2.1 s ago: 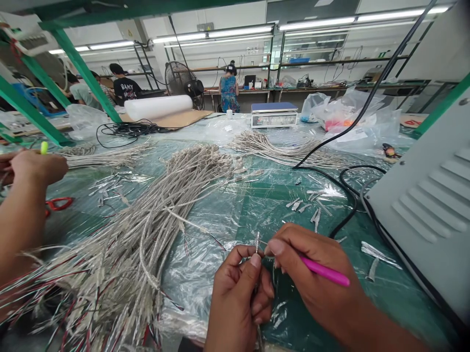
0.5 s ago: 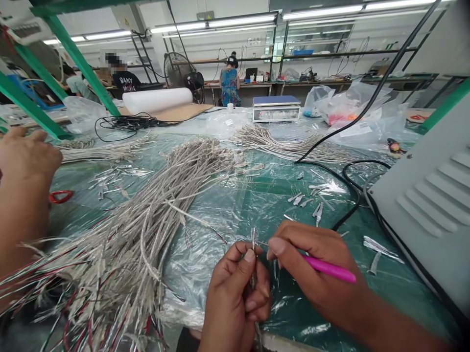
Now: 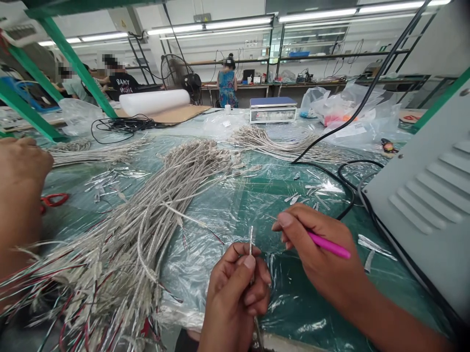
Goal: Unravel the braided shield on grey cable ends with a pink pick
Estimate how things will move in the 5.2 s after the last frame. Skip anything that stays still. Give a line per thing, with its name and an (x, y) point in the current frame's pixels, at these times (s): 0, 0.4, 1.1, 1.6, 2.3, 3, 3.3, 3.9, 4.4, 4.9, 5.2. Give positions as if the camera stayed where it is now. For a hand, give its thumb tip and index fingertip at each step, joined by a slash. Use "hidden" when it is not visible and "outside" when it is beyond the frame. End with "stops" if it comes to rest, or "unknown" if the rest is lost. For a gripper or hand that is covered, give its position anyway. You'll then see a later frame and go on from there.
pink-handled pick: (314, 239) (316, 259) (313, 260) (311, 250) (314, 261) (310, 264) (309, 240) (316, 260) stops
right hand: (280, 217)/(279, 239) (274, 235)/(286, 268) (273, 236)/(290, 271) (277, 223)/(284, 247) (274, 239)/(286, 272) (272, 238)/(288, 270) (279, 221)/(287, 245) (277, 236)/(283, 270) stops

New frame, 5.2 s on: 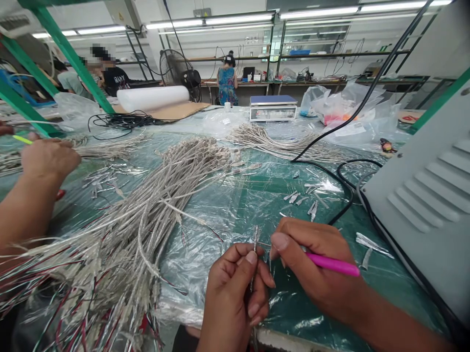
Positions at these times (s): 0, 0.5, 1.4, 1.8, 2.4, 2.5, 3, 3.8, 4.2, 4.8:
pink-handled pick: (314, 258) (317, 256) (317, 257) (317, 257) (313, 255) (314, 247) (324, 255) (315, 262) stops
right hand: (275, 235)/(282, 269) (276, 232)/(283, 264) (276, 232)/(286, 266) (276, 231)/(284, 265) (273, 228)/(284, 261) (278, 219)/(284, 247) (283, 227)/(288, 261) (272, 238)/(282, 271) stops

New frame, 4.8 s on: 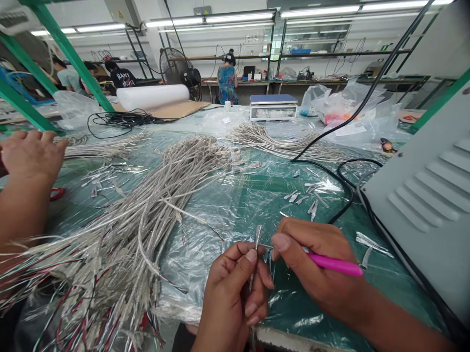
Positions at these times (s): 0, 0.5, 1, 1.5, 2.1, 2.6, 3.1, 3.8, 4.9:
pink-handled pick: (316, 259) (315, 247) (330, 253) (321, 257) (324, 258) (320, 259) (320, 260) (326, 234) (319, 255)
right hand: (274, 235)/(282, 267) (276, 222)/(284, 253) (289, 222)/(293, 255) (279, 232)/(292, 271) (280, 231)/(290, 267) (277, 236)/(290, 271) (277, 237)/(290, 273) (292, 209)/(290, 236) (279, 228)/(286, 261)

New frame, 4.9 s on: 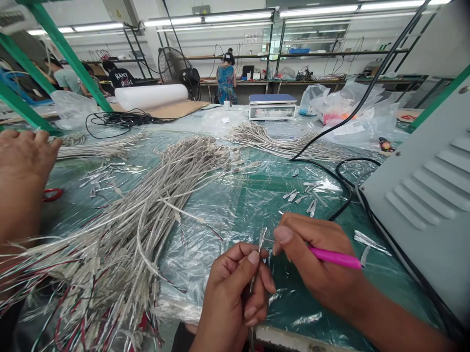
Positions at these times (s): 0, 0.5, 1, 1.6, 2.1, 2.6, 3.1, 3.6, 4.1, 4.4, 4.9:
pink-handled pick: (317, 253) (323, 260) (319, 260) (316, 250) (319, 262) (314, 263) (311, 253) (304, 238) (325, 257) (318, 261) (319, 259)
left hand: (259, 250)/(265, 260) (257, 248)/(265, 259) (258, 250)/(265, 261) (263, 250)/(267, 259) (256, 249)/(262, 259) (257, 248)/(260, 258) (258, 249)/(263, 254) (261, 252)/(265, 258) (253, 250)/(256, 252) (251, 251)/(251, 251) (250, 250)/(251, 251)
right hand: (277, 226)/(284, 259) (279, 235)/(292, 271) (276, 236)/(290, 273) (277, 224)/(288, 261) (276, 236)/(290, 274) (272, 240)/(288, 276) (272, 228)/(289, 258) (281, 211)/(299, 237) (284, 236)/(288, 268) (276, 237)/(281, 271) (277, 235)/(283, 270)

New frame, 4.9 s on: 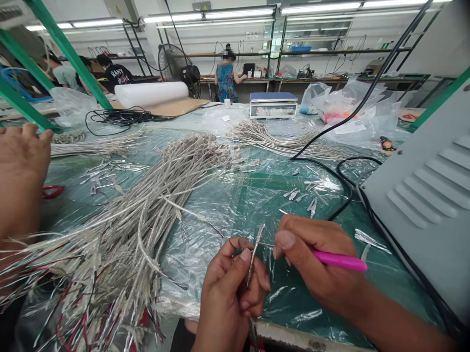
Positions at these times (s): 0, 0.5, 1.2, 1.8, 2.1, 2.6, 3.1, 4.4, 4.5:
pink-handled pick: (320, 256) (320, 257) (319, 250) (328, 257) (322, 255) (340, 254) (338, 255) (320, 259) (317, 259)
grey braided-shield cable: (248, 278) (248, 277) (248, 277) (250, 277) (253, 279) (261, 280) (253, 280) stops
left hand: (251, 247)/(251, 248) (252, 248)/(252, 249) (251, 248)/(249, 250) (257, 248)/(251, 251) (264, 251)/(254, 253) (274, 252)/(261, 252) (262, 253)/(265, 249) stops
right hand: (278, 232)/(284, 267) (278, 231)/(284, 266) (279, 223)/(286, 258) (286, 228)/(288, 262) (281, 227)/(290, 261) (293, 223)/(295, 252) (292, 224)/(295, 256) (278, 233)/(288, 264) (276, 235)/(287, 265)

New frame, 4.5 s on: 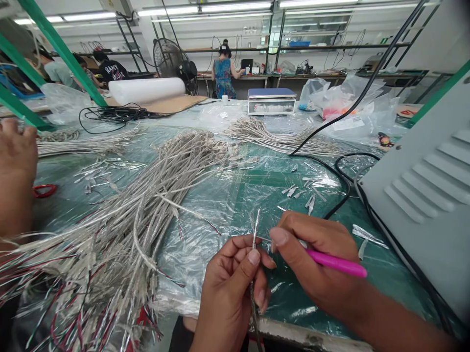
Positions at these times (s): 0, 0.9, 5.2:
pink-handled pick: (315, 255) (303, 236) (273, 184)
grey braided-shield cable: (252, 278) (256, 282) outside
left hand: (261, 248)/(261, 244) (271, 250)/(268, 244) outside
right hand: (274, 232)/(285, 261) (272, 215)/(297, 243) (266, 183)/(267, 172)

